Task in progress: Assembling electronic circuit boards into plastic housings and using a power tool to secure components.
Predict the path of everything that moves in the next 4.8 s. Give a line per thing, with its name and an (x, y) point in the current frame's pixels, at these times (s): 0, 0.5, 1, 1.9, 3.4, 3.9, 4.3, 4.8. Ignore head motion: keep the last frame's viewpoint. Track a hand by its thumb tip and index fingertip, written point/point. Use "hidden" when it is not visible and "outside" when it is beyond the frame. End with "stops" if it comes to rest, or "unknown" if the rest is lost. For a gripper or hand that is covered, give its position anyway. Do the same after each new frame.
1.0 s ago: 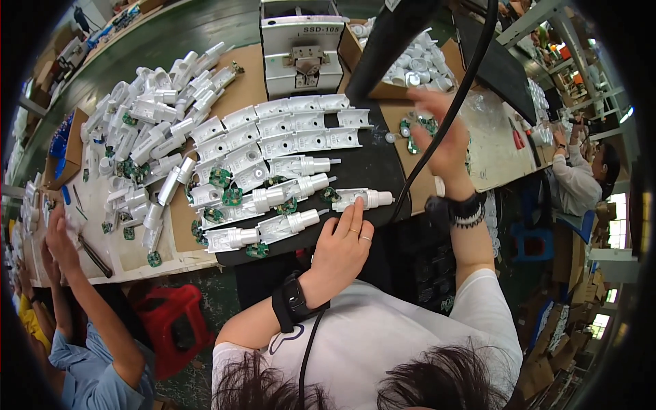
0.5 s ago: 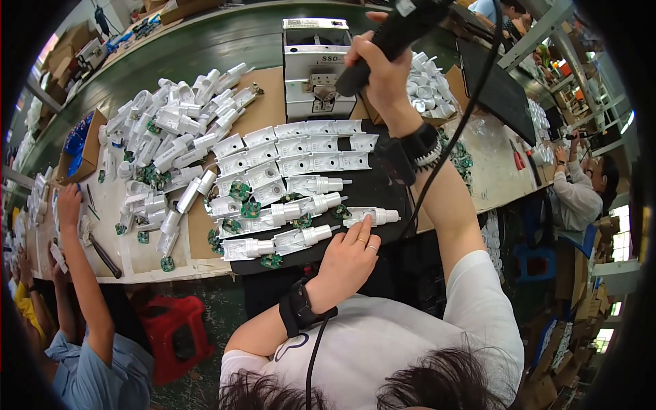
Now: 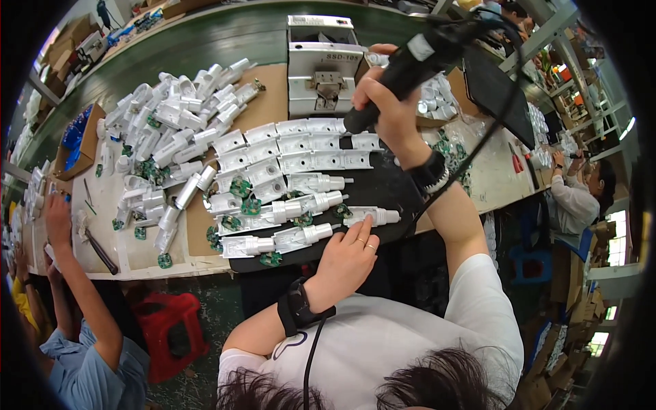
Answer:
black electric screwdriver: (408, 70) (457, 143) (445, 182) (443, 189) (464, 110) (454, 108) (441, 91) (389, 66)
white plastic housing with green circuit board: (369, 216) (373, 215) (364, 214) (364, 209) (204, 212) (123, 174) (121, 186) (121, 186)
left hand: (370, 257)/(370, 240) (370, 256)/(369, 241) (369, 252)/(369, 241) (374, 253)/(372, 238) (212, 220)/(193, 212) (139, 193)/(122, 184) (263, 258)/(253, 232) (254, 253)/(244, 232)
right hand: (360, 83)/(370, 52) (399, 163)/(414, 107) (387, 199)/(406, 152) (372, 208)/(384, 176) (427, 123)/(435, 88) (416, 121)/(423, 85) (406, 103)/(419, 67) (333, 236)/(319, 220)

